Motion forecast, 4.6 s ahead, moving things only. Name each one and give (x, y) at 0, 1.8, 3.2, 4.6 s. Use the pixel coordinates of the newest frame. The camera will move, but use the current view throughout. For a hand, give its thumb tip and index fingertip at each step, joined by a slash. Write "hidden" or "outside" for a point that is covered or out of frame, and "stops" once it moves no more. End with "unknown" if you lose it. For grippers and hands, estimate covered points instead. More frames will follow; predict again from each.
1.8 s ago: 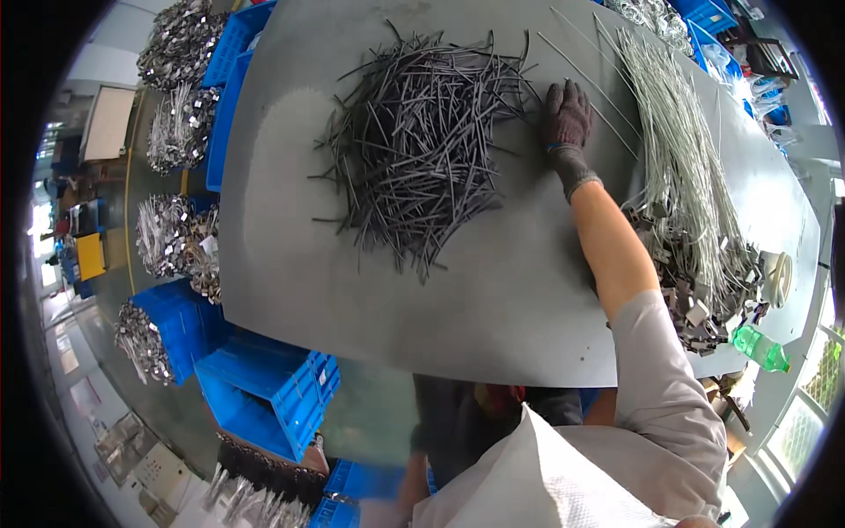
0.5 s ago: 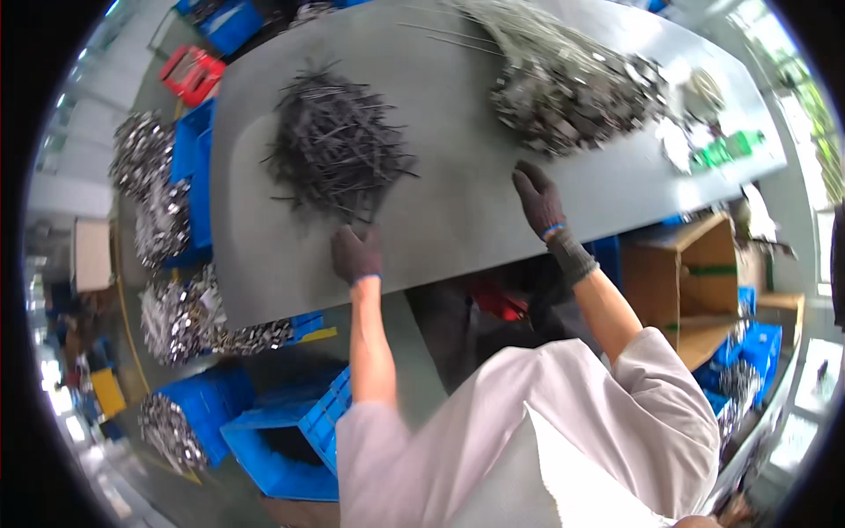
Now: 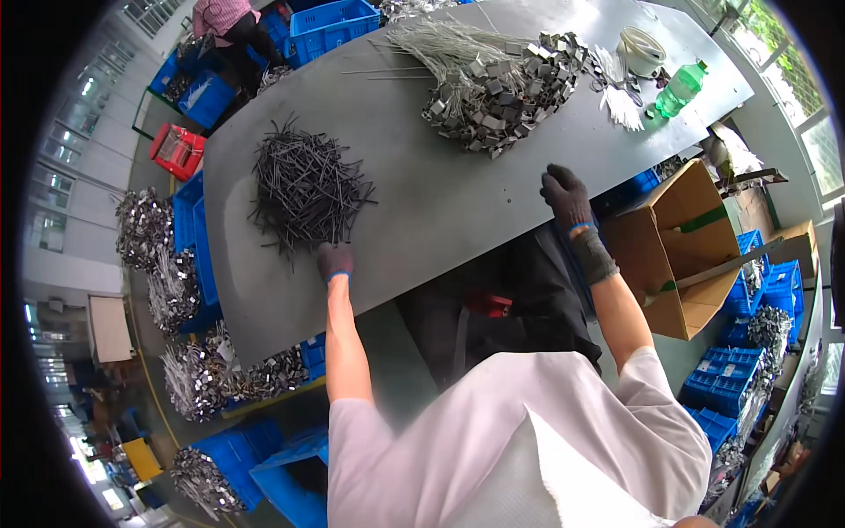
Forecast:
white wire with metal end: hidden (533, 189) (524, 229) (397, 138)
black sleeve: hidden (484, 189) (422, 142) (415, 181)
left hand: (344, 242)/(339, 248) (501, 209)/(502, 210) (452, 152)/(455, 158) (350, 239)/(339, 244)
right hand: (544, 176)/(548, 166) (548, 252)/(545, 246) (562, 317)/(563, 318) (518, 131)/(534, 130)

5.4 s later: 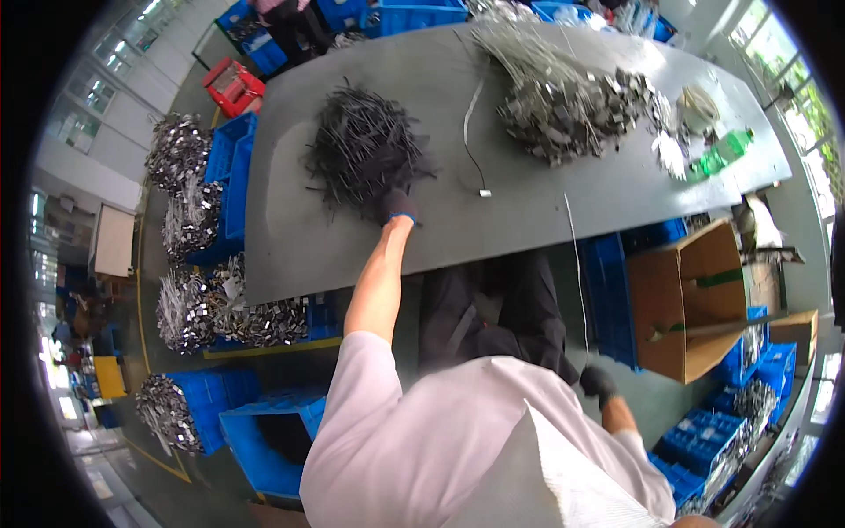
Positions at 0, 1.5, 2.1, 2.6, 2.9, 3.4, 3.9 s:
white wire with metal end: (578, 275) (529, 154) (546, 167) (434, 204) (423, 182) (524, 138) (491, 121)
black sleeve: hidden (443, 76) (497, 85) (477, 221) (471, 220) (521, 189) (492, 162)
left hand: (408, 199)/(402, 200) (469, 97)/(473, 98) (549, 174)/(551, 175) (532, 243)/(532, 240) (500, 226)/(503, 229) (526, 215)/(524, 221) (411, 211)/(397, 215)
right hand: (583, 383)/(587, 387) (561, 277)/(561, 277) (558, 274)/(555, 280) (525, 244)/(530, 229) (511, 259)/(508, 248) (516, 238)/(516, 215) (575, 156)/(599, 148)

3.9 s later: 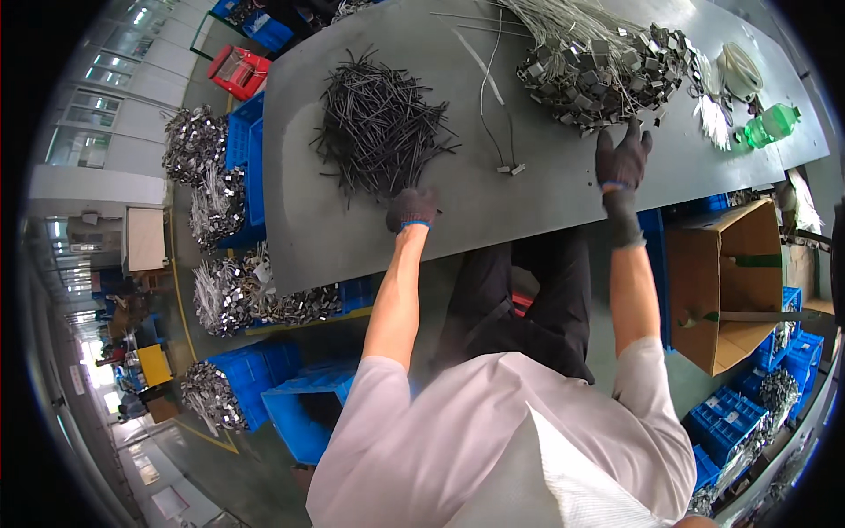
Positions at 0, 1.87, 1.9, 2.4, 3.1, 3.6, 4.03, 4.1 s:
white wire with metal end: hidden (541, 99) (549, 91) (502, 82) stops
white wire with metal end: hidden hidden hidden hidden (638, 138) (583, 204) (586, 214) (585, 216)
black sleeve: hidden (568, 173) (576, 185) (523, 143) (523, 143) hidden hidden hidden
black sleeve: hidden hidden hidden hidden hidden (544, 128) (536, 112) (534, 113)
left hand: (431, 190)/(417, 194) (560, 136)/(563, 140) (569, 151)/(574, 155) (500, 151)/(498, 154) (433, 172)/(437, 176) (565, 132)/(566, 136) (553, 130)/(554, 145) (554, 136)/(554, 149)
right hand: (609, 127)/(637, 119) (593, 252)/(591, 244) (591, 233)/(589, 224) (570, 132)/(589, 124) (626, 241)/(628, 230) (606, 315)/(606, 310) stops

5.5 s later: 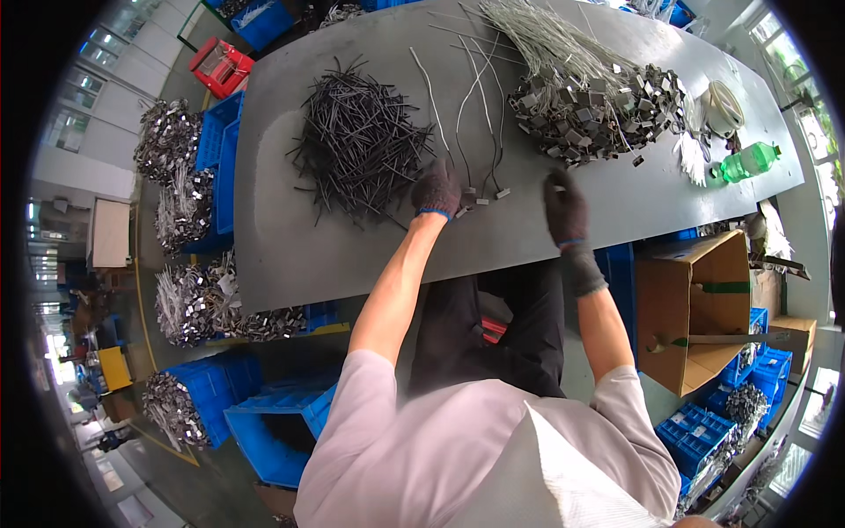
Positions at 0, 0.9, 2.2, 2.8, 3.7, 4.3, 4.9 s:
white wire with metal end: hidden (623, 161) (562, 238) (512, 129) hidden hidden hidden
white wire with metal end: hidden hidden hidden hidden (603, 206) (548, 247) (551, 124)
black sleeve: hidden hidden (519, 128) (522, 169) hidden hidden hidden
black sleeve: hidden hidden hidden hidden (418, 187) (474, 125) (562, 190)
left hand: (456, 172)/(445, 166) (409, 218)/(396, 225) (538, 147)/(537, 159) (526, 188)/(531, 202) (426, 189)/(433, 196) (510, 139)/(513, 143) (576, 227)/(574, 230)
right hand: (546, 185)/(552, 177) (603, 245)/(599, 240) (579, 338)/(578, 334) (542, 192)/(536, 197) (595, 328)/(595, 322) (581, 342)/(580, 337) (577, 262)/(581, 241)

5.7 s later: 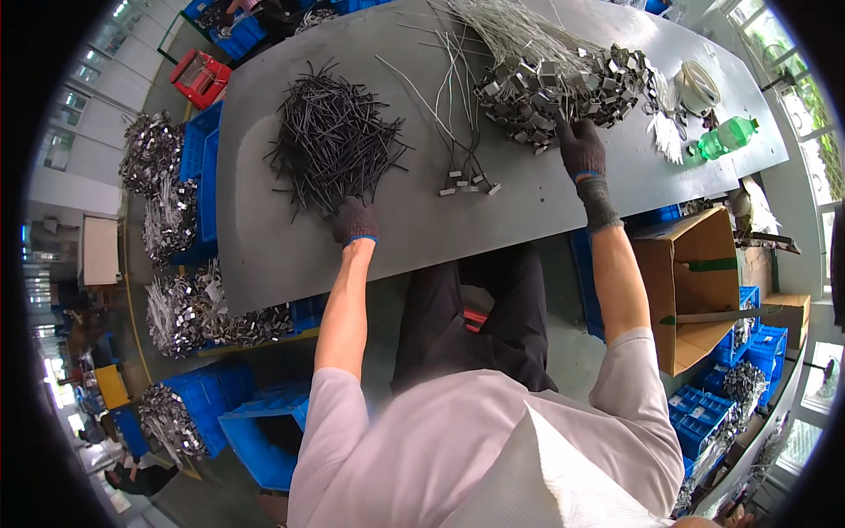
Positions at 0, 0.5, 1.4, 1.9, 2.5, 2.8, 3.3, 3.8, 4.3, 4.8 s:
white wire with metal end: hidden (579, 129) (553, 218) (539, 225) (490, 117) hidden hidden hidden hidden hidden
white wire with metal end: hidden hidden (591, 137) (591, 137) (591, 137) (581, 125) (593, 141) (571, 263) (503, 209) (506, 211)
black sleeve: hidden (368, 199) (490, 158) (484, 123) (498, 164) hidden hidden hidden hidden hidden
black sleeve: hidden hidden hidden hidden hidden hidden hidden hidden (447, 152) (455, 88)
left hand: (369, 205)/(353, 207) (384, 203)/(386, 211) (514, 167)/(516, 169) (496, 134)/(498, 140) (510, 196)/(515, 199) (391, 192)/(372, 190) (361, 209)/(355, 213) (373, 195)/(373, 202) (458, 164)/(461, 163) (461, 109)/(464, 111)
right hand: (560, 125)/(575, 125) (573, 173)/(569, 183) (560, 337)/(559, 337) (565, 328)/(565, 325) (507, 202)/(517, 170) (556, 155)/(576, 146) (565, 211)/(565, 203) (574, 372)/(575, 369) (554, 297)/(554, 294) (561, 299)/(559, 295)

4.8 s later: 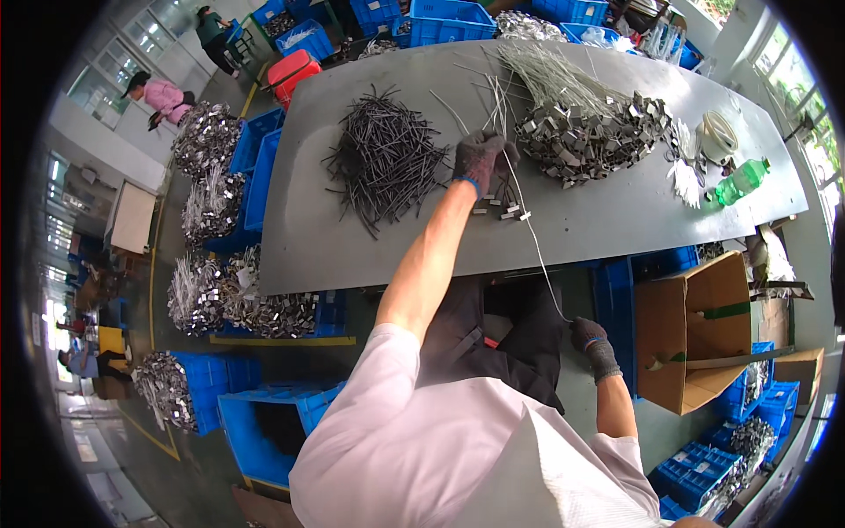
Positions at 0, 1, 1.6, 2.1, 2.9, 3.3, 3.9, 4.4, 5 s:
white wire with metal end: (533, 235) (513, 154) hidden hidden hidden hidden hidden hidden hidden
white wire with metal end: hidden hidden hidden (607, 164) (611, 203) (623, 218) (598, 323) (577, 257) (562, 260)
black sleeve: (499, 119) (515, 185) hidden hidden hidden hidden hidden hidden hidden
left hand: (503, 136)/(505, 139) (520, 210)/(524, 212) (437, 187)/(432, 185) (428, 230)/(418, 228) (524, 198)/(530, 201) (611, 195)/(610, 192) (593, 173)/(594, 173) (547, 161)/(551, 165) (536, 178)/(540, 182)
right hand: (577, 331)/(576, 327) (515, 229)/(524, 214) (583, 163)/(594, 153) (615, 182)/(614, 182) (593, 268)/(589, 264) (615, 297)/(622, 297) (585, 419)/(587, 412) (585, 352)/(584, 347) (579, 364)/(579, 360)

